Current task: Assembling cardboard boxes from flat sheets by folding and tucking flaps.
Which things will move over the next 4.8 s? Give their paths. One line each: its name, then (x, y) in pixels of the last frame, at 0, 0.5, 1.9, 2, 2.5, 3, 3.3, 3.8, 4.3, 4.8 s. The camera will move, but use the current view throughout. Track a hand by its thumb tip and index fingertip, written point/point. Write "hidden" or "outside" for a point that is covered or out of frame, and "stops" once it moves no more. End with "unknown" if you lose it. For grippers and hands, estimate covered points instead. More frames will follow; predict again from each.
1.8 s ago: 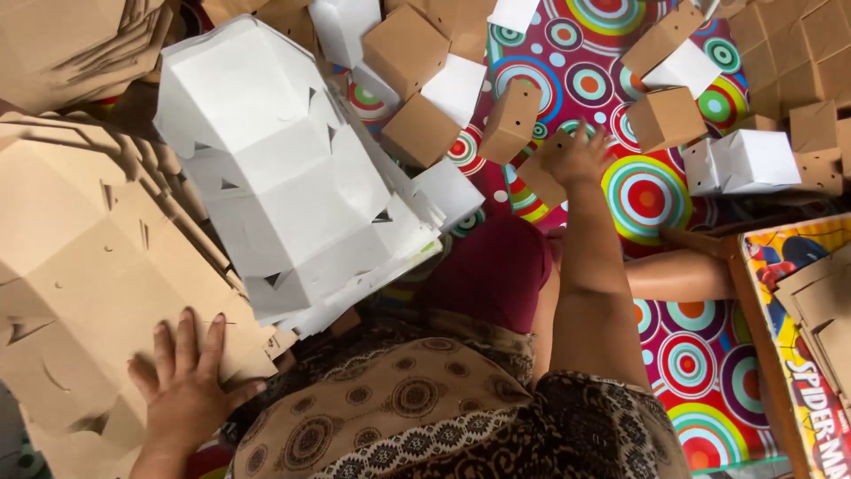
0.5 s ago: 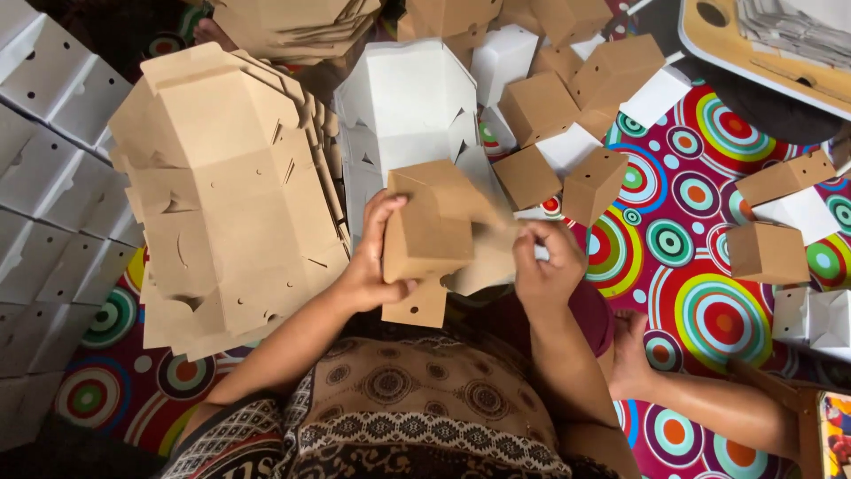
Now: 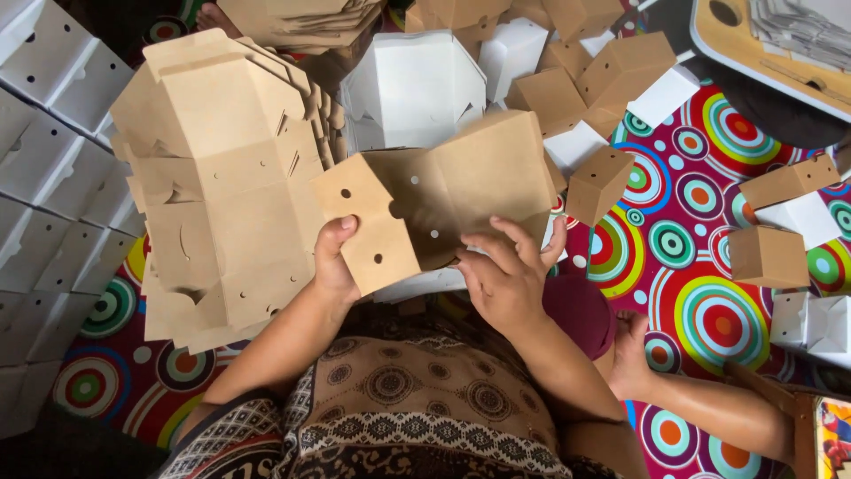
brown cardboard box: (432, 206) (443, 219) (342, 132) (340, 135) (331, 135) (307, 155) (264, 157) (203, 161) (222, 149) (204, 176)
brown cardboard box: (598, 185) (598, 185) (598, 185) (598, 185) (598, 185) (598, 185) (598, 185) (598, 185) (618, 162) (654, 100)
left hand: (347, 223)/(374, 205) (368, 240)/(383, 185) (351, 194)/(346, 208) (347, 195)/(343, 208) (345, 203)/(347, 212) (262, 142)/(261, 147) (102, 94)/(81, 89) (159, 163)/(151, 147) (297, 257)/(277, 204) (365, 187)/(356, 130)
right hand: (461, 252)/(462, 258) (442, 269)/(449, 261) (396, 196)/(394, 203) (398, 196)/(394, 202) (396, 197)/(395, 205) (412, 173)/(418, 167) (289, 276)/(280, 274) (501, 161)/(507, 139) (588, 163)/(633, 161) (688, 148)/(692, 117)

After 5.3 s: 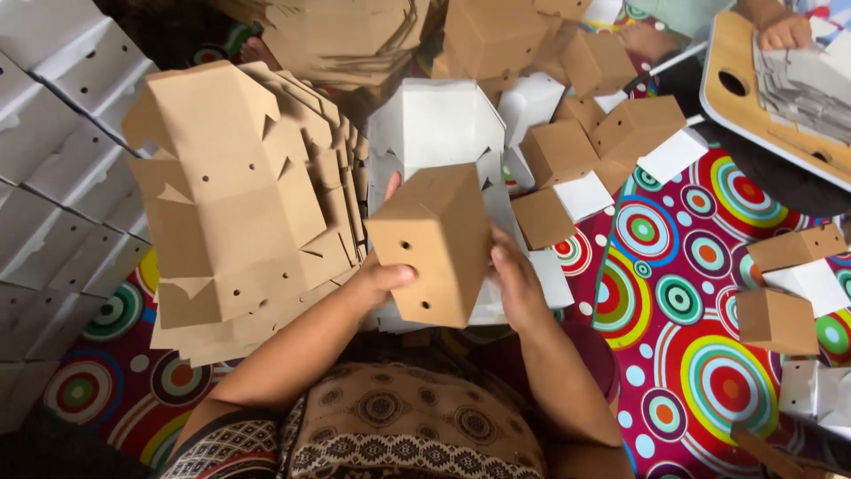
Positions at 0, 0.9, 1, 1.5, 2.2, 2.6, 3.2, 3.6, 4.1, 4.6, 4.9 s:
brown cardboard box: (432, 243) (441, 217) (435, 199) (420, 194) (372, 174) (392, 110) (382, 158) (390, 157) (390, 125) (231, 216) (236, 202)
left hand: (416, 274)/(394, 178) (358, 224)/(386, 213) (350, 217)/(379, 212) (324, 207)/(354, 203) (389, 262)/(294, 204) (421, 273)/(404, 237) (402, 222)/(395, 223) (383, 208)/(380, 212) (228, 121)/(216, 110) (154, 172)/(150, 160) (218, 247)/(206, 211)
right hand: (502, 251)/(489, 223) (543, 202)/(572, 170) (510, 222)/(528, 202) (456, 278)/(464, 283) (445, 277)/(456, 235) (407, 201)/(402, 191) (425, 230)/(428, 231) (481, 202)/(488, 202) (396, 243)/(399, 227) (288, 374)/(259, 345) (511, 224)/(514, 204)

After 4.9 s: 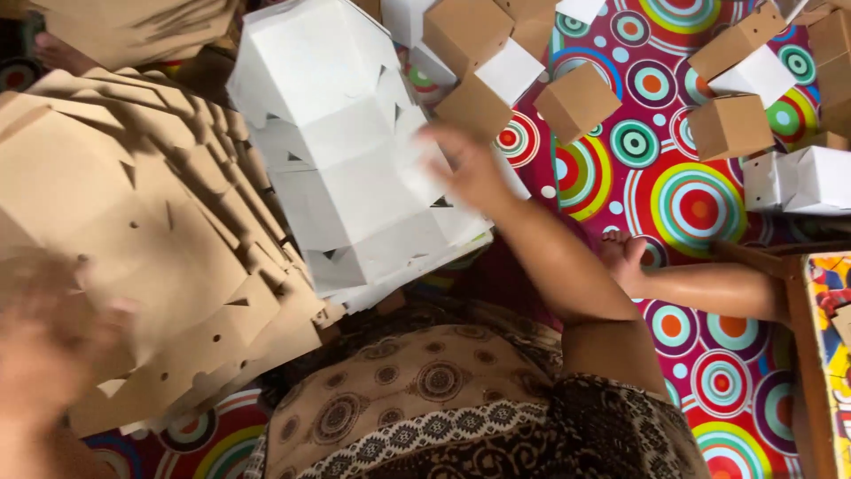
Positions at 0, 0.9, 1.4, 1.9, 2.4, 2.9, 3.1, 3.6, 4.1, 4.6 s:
brown cardboard box: (578, 102) (584, 97) (516, 113) (358, 178) (321, 213) (332, 220) (338, 162) (305, 178) (267, 181) (213, 154)
left hand: (130, 308)/(95, 275) (228, 263)/(205, 242) (407, 217)/(352, 114) (333, 181)/(284, 141) (352, 290)/(247, 157) (365, 284)/(253, 173) (262, 237)/(290, 191) (232, 236)/(273, 197) (269, 263)/(265, 220) (365, 270)/(221, 281)
right hand: (429, 169)/(423, 146) (575, 116)/(619, 92) (569, 129)/(511, 122) (414, 226)/(410, 197) (423, 207)/(417, 214) (424, 213)/(421, 222) (471, 129)/(472, 119) (407, 255)/(404, 242) (383, 251)/(386, 240) (282, 202)/(265, 192)

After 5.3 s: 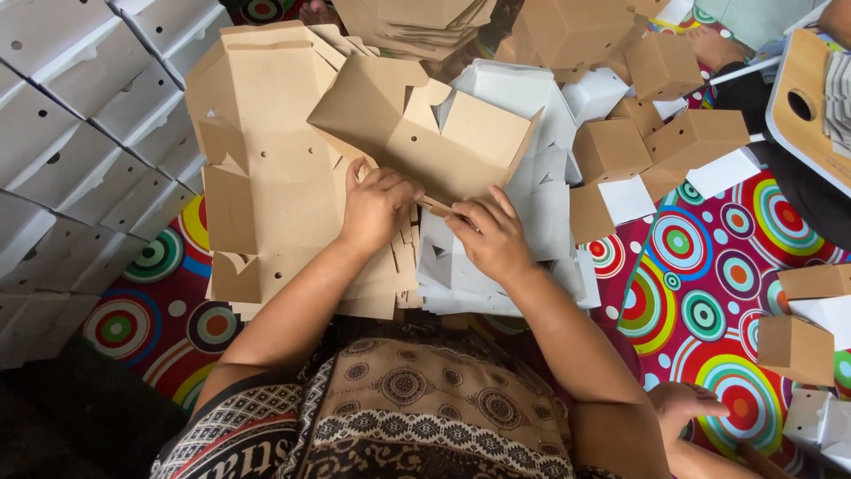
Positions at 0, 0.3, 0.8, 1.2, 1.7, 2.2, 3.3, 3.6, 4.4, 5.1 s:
brown cardboard box: (423, 133) (434, 133) (315, 143) (296, 167) stops
brown cardboard box: (574, 31) (574, 31) (574, 31) (574, 31) (582, 17) (411, 120) (423, 180) (446, 196) (431, 122) (358, 135)
left hand: (419, 190)/(413, 194) (389, 150)/(393, 158) (227, 133)/(233, 126) (311, 218)/(309, 170) (349, 284)/(343, 231) (415, 215)/(313, 110) (330, 185)/(377, 178) (354, 197)/(397, 188) (423, 238)/(438, 209) (269, 83)/(265, 86)
right hand: (458, 215)/(450, 219) (536, 192)/(536, 201) (304, 266)/(315, 275) (440, 150)/(445, 127) (594, 24)/(594, 50) (417, 207)/(475, 141) (476, 255)/(483, 234) (449, 271)/(468, 269) (442, 201)/(432, 198) (474, 261)/(478, 261)

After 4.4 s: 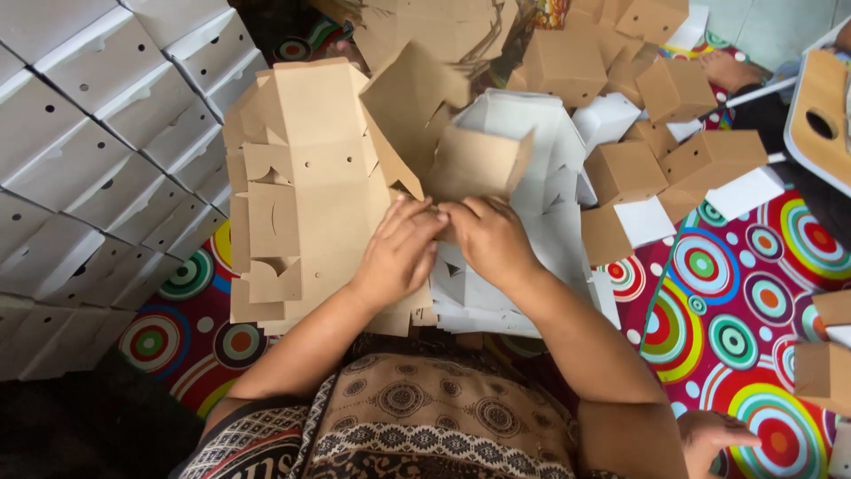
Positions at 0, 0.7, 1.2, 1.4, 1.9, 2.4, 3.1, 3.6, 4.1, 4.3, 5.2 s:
brown cardboard box: (439, 140) (372, 152) (316, 181) (317, 175) (308, 184) stops
brown cardboard box: (605, 234) (605, 234) (605, 234) (605, 234) (610, 212) (623, 214) (512, 226) (497, 257) (451, 211) (481, 225) (515, 232)
left hand: (435, 247)/(448, 220) (297, 112)/(293, 115) (197, 122)/(199, 111) (231, 145)/(202, 115) (264, 176)/(247, 136) (339, 237)/(322, 186) (498, 270)/(494, 196) (462, 283)/(522, 225) (412, 240)/(446, 219) (426, 250)/(455, 238) (436, 235)/(459, 250)
right hand: (453, 213)/(443, 210) (479, 266)/(483, 266) (311, 348)/(284, 321) (345, 325)/(328, 298) (602, 230)/(636, 203) (619, 239)/(650, 229) (539, 301)/(565, 212) (527, 244)/(511, 228) (542, 230)/(536, 216) (594, 201)/(583, 190) (637, 187)/(682, 179)

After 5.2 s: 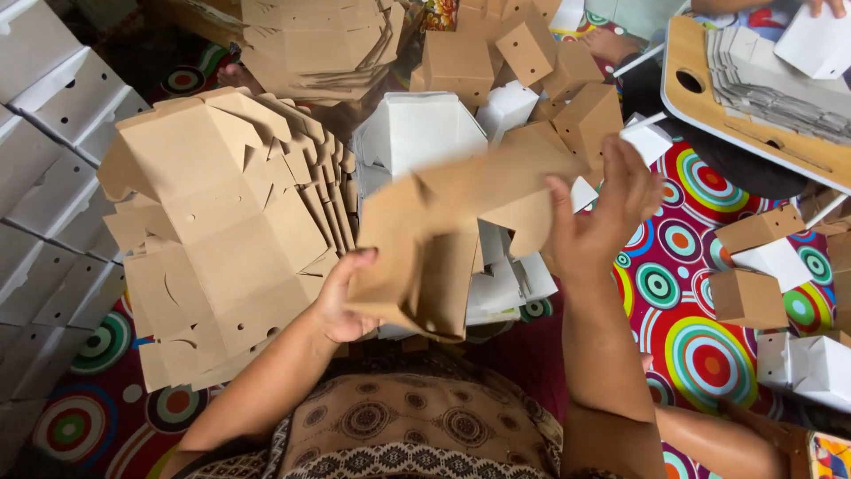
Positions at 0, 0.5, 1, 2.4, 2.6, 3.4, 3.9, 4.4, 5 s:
brown cardboard box: (445, 233) (428, 197) (411, 214) (272, 203) (257, 187) (249, 196) (238, 190) (227, 203) (227, 203)
brown cardboard box: (579, 247) (579, 247) (579, 247) (579, 247) (579, 247) (579, 247) (594, 237) (643, 255) (438, 220)
left hand: (368, 250)/(396, 259) (351, 250)/(400, 263) (341, 252)/(397, 258) (261, 234)/(299, 207) (200, 194)/(235, 197) (215, 251)/(175, 208) (306, 292)/(283, 243) (320, 269)/(286, 210) (414, 252)/(310, 218)
right hand: (540, 176)/(578, 162) (509, 208)/(512, 200) (461, 282)/(463, 282) (372, 276)/(378, 277) (286, 310)/(286, 311) (433, 241)/(428, 216) (588, 246)/(615, 248) (653, 252)/(659, 250) (511, 294)/(503, 254)

